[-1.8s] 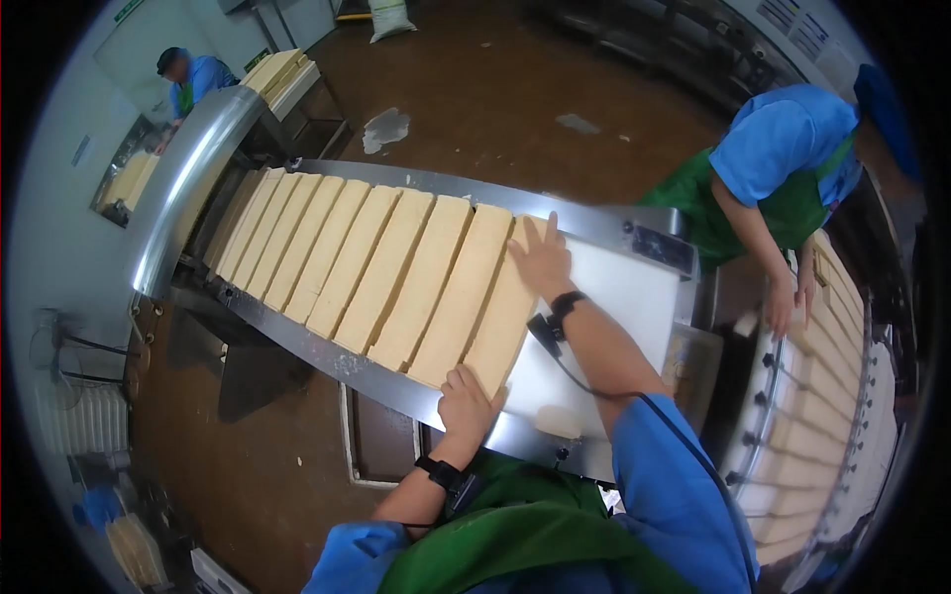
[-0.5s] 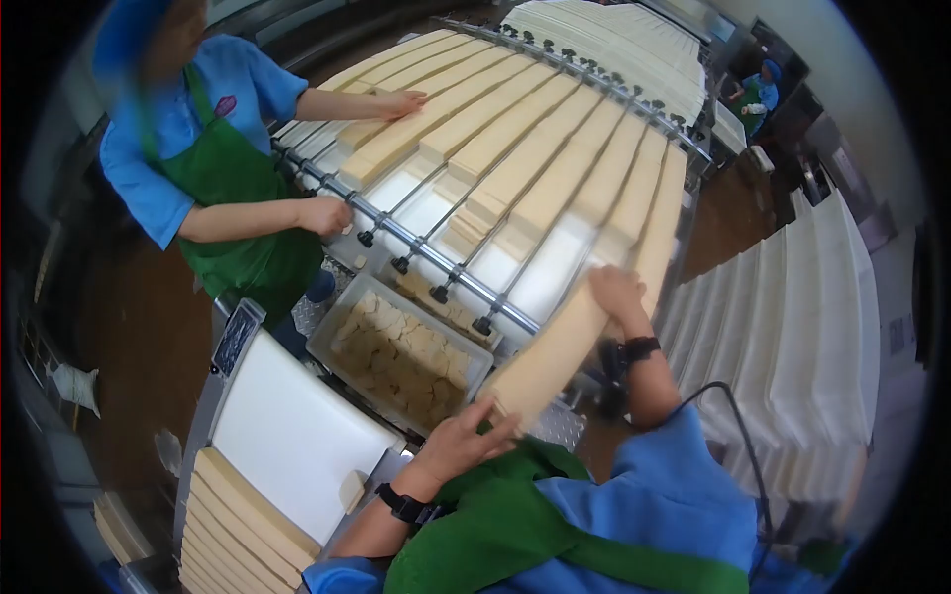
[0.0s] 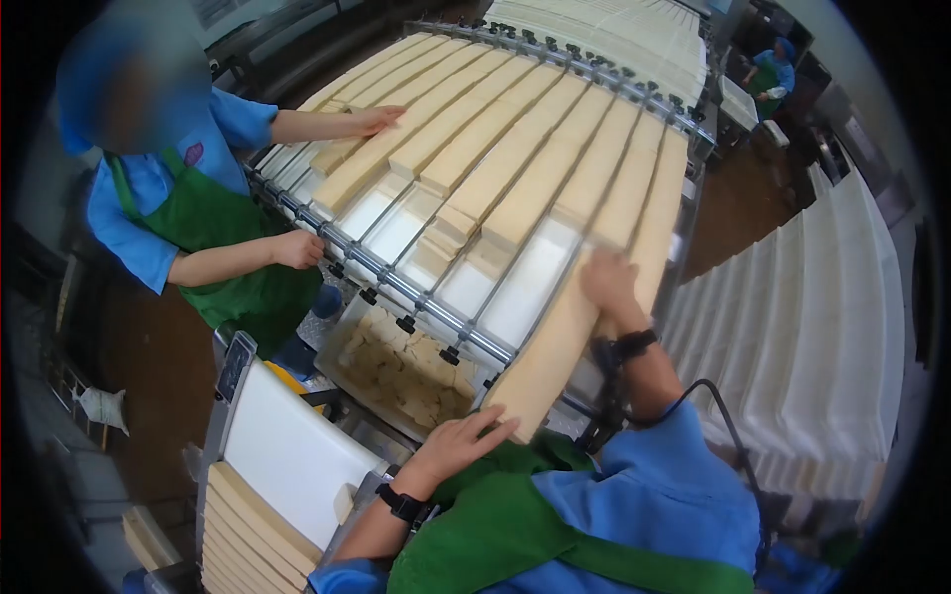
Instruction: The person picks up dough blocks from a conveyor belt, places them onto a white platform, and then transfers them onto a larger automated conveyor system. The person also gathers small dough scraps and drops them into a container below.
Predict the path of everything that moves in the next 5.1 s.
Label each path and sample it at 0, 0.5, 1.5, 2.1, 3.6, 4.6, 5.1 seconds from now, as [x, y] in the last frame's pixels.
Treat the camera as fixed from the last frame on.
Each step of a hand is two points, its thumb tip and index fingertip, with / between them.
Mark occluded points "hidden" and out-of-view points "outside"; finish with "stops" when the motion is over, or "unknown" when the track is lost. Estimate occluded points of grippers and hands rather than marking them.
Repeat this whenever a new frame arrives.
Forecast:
long dough block: [553, 349] [572, 308] [571, 296] [572, 300] [614, 190] stops
long dough block: [254, 535] [254, 535] [254, 535] [254, 535] [254, 535] [254, 535] [283, 481]
left hand: [481, 440]/[516, 421] [516, 407]/[521, 385] [403, 452]/[402, 446] [401, 452]/[400, 446] [401, 451]/[401, 444] [312, 516]/[295, 524] [317, 533]/[300, 553]
right hand: [588, 271]/[595, 260] [541, 401]/[537, 371] [537, 393]/[559, 338] [539, 389]/[559, 344] [590, 388]/[608, 351] [375, 416]/[351, 388] [242, 476]/[224, 452]

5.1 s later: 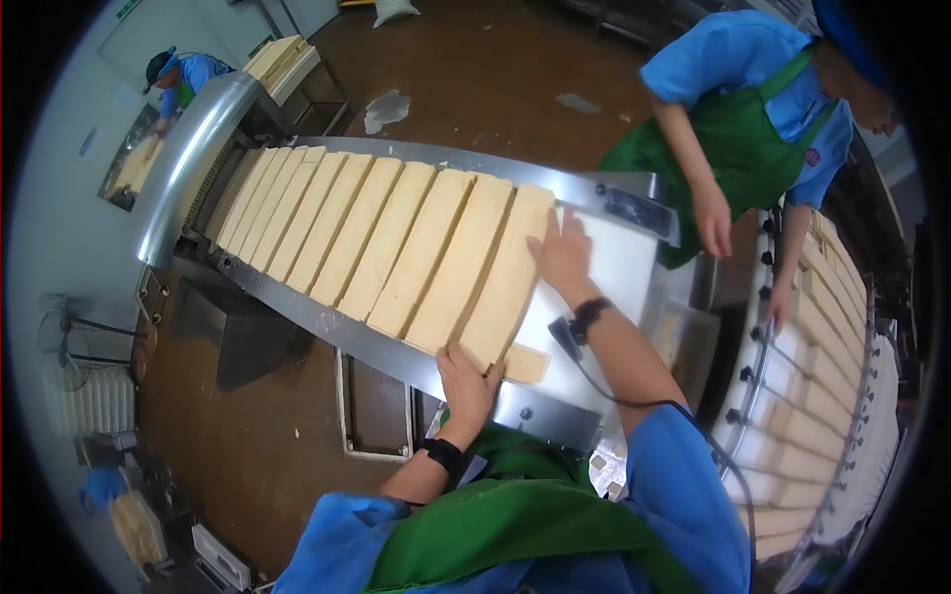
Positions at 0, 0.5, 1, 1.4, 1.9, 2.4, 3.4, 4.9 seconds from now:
long dough block: [508, 276] [532, 287] [666, 344] [734, 493] [749, 493] [742, 489] [770, 486] [770, 486]
long dough block: [422, 251] [422, 251] [422, 251] [422, 251] [422, 251] [422, 251] [484, 263] [770, 367]
left hand: [499, 364]/[454, 342] [509, 360]/[477, 326] [583, 374]/[585, 327] [702, 508]/[740, 483] [725, 506]/[749, 491] [729, 478]/[757, 460] [469, 347]/[431, 326] [743, 375]/[768, 337]
right hand: [530, 241]/[552, 211] [564, 226]/[602, 209] [709, 321]/[737, 332] [767, 489]/[761, 501] [779, 491]/[777, 496] [779, 481]/[785, 495] [539, 265]/[561, 236] [810, 370]/[807, 390]

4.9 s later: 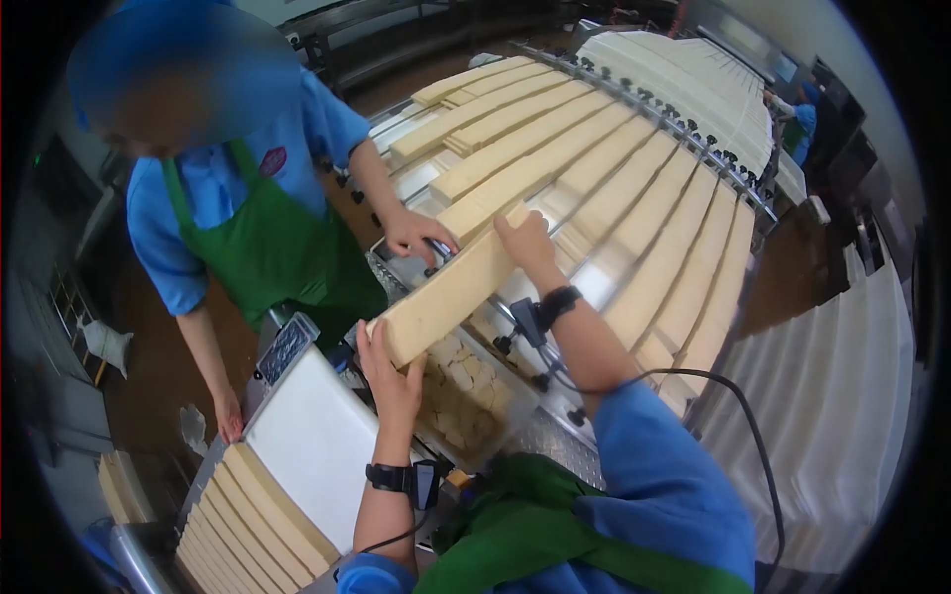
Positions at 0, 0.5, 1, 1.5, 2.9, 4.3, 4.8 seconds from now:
long dough block: [453, 291] [483, 255] [513, 236] [535, 217] [541, 216] hidden hidden
left hand: [419, 357]/[380, 321] [431, 302]/[412, 263] [465, 283]/[453, 248] [445, 350]/[436, 326] [429, 476]/[402, 460] [451, 468]/[444, 450] [448, 469]/[444, 452]
right hand: [496, 219]/[532, 217] [534, 206]/[544, 206] [540, 207]/[551, 192] [474, 271]/[461, 258] [475, 264]/[468, 254] [647, 358]/[675, 316] [652, 346]/[682, 303]

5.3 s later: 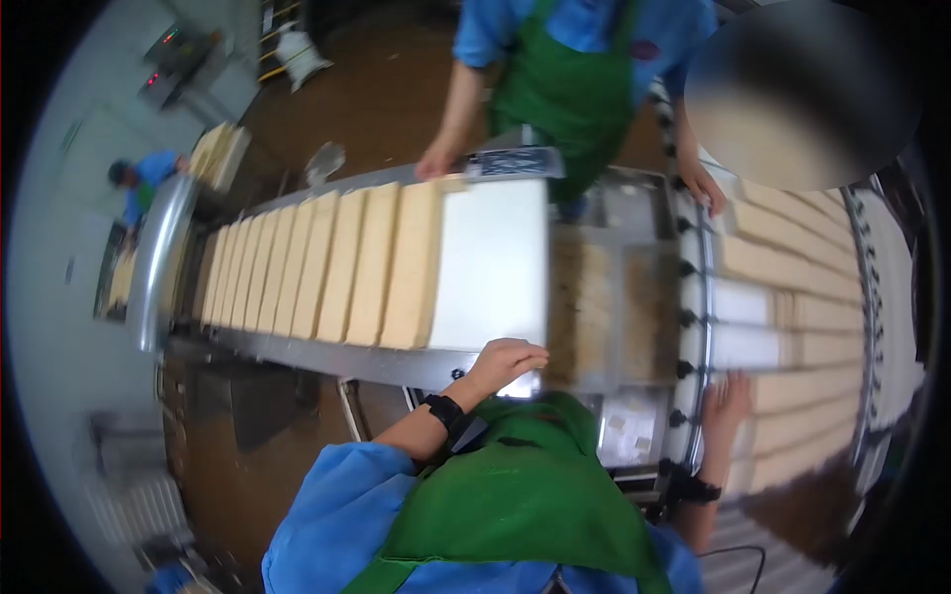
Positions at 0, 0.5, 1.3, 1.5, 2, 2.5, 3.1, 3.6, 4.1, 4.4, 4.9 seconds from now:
long dough block: [373, 264] [373, 264] [374, 260] [372, 264] [476, 250] [716, 344] [766, 350] [772, 347] stops
small dough scrap: hidden hidden [467, 333] [467, 333] [467, 333] [467, 333] [467, 333] [467, 333] [492, 316] [509, 319] hidden
left hand: [543, 363]/[542, 355] [372, 331]/[348, 331] [392, 330]/[356, 316] [394, 330]/[358, 318] [446, 308]/[418, 276] [662, 364]/[689, 310] [708, 361]/[736, 333] [696, 345]/[714, 312] [532, 355]/[523, 318] [527, 361]/[531, 319] [510, 336]/[511, 323]
right hand: [715, 389]/[732, 371] [557, 347]/[552, 335] [379, 215]/[392, 187] [368, 215]/[387, 189] [509, 206]/[556, 196] [765, 335]/[770, 351] [794, 342]/[801, 351] [759, 337]/[783, 341] [658, 327]/[682, 301] [654, 333]/[672, 308] [665, 325]/[676, 309]

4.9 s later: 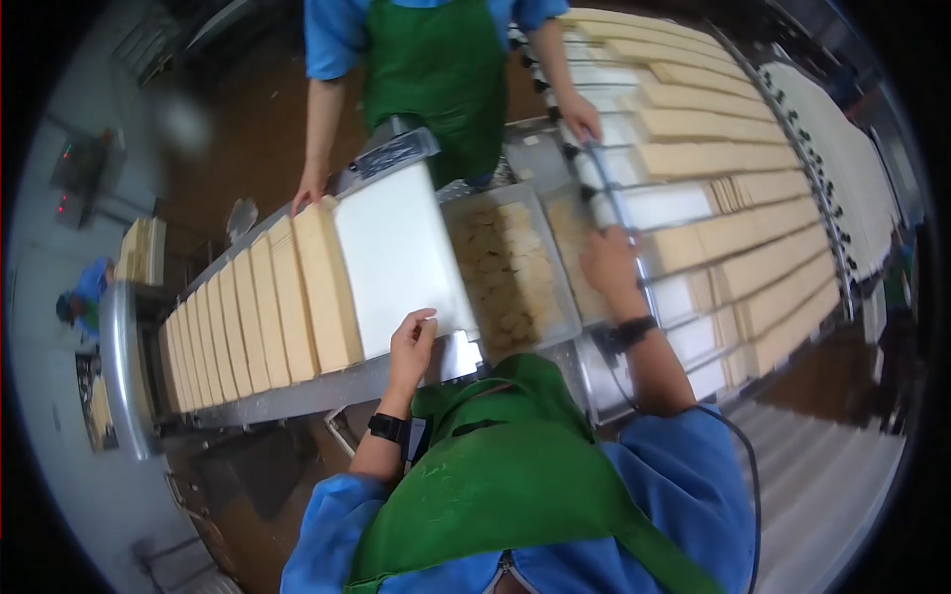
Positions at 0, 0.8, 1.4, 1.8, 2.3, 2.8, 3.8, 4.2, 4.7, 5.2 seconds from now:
long dough block: [293, 297] [293, 297] [324, 283] [326, 298] [377, 263] [577, 206] [696, 195] [709, 196] [696, 196] [672, 205]
small dough scrap: hidden hidden hidden hidden hidden hidden hidden [644, 215] [556, 240] hidden
left hand: [432, 321]/[430, 309] [322, 369]/[297, 373] [332, 360]/[297, 361] [332, 361]/[298, 358] [366, 352]/[334, 324] [511, 248]/[489, 189] [632, 225]/[639, 188] [634, 215]/[647, 193] [545, 259]/[551, 232] [368, 329]/[362, 321]
right hand: [586, 255]/[592, 235] [573, 238]/[583, 229] [310, 282]/[313, 266] [276, 253]/[277, 221] [359, 218]/[387, 178] [646, 171]/[680, 183] [729, 187]/[744, 188] [728, 182]/[752, 194] [694, 184]/[722, 176] [500, 289]/[489, 271]

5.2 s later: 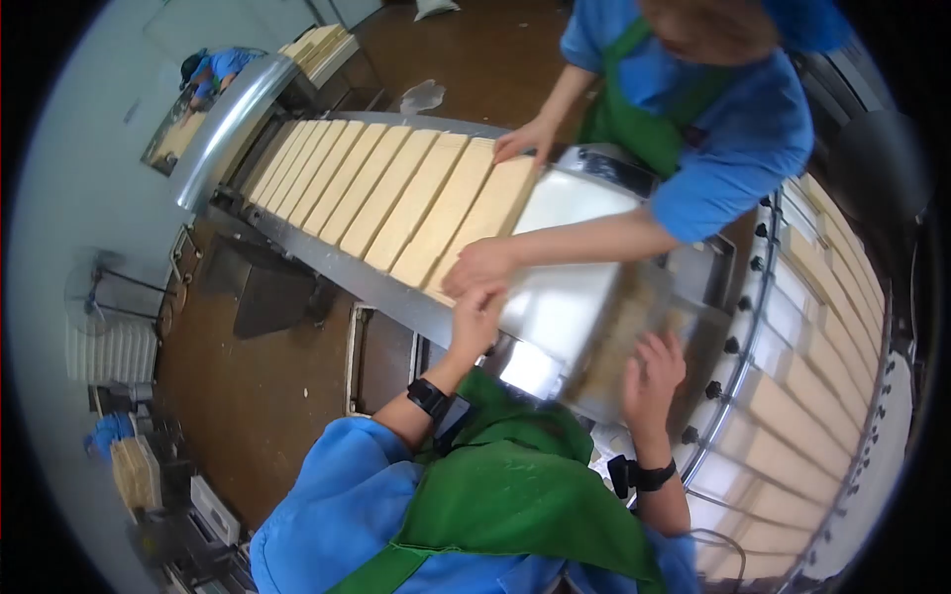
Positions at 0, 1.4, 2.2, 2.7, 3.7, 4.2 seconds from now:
long dough block: [444, 212] [491, 242] [642, 481] [627, 541] [656, 543] [668, 544]
left hand: [500, 296]/[502, 285] [440, 282]/[417, 251] [605, 460]/[636, 470] [603, 543]/[610, 567] [628, 558]/[638, 575] [631, 553]/[636, 565]
right hand: [633, 366]/[639, 346] [498, 165]/[528, 152] [714, 527]/[705, 549] [705, 557]/[699, 562] [725, 563]/[721, 577] [734, 567]/[726, 584]

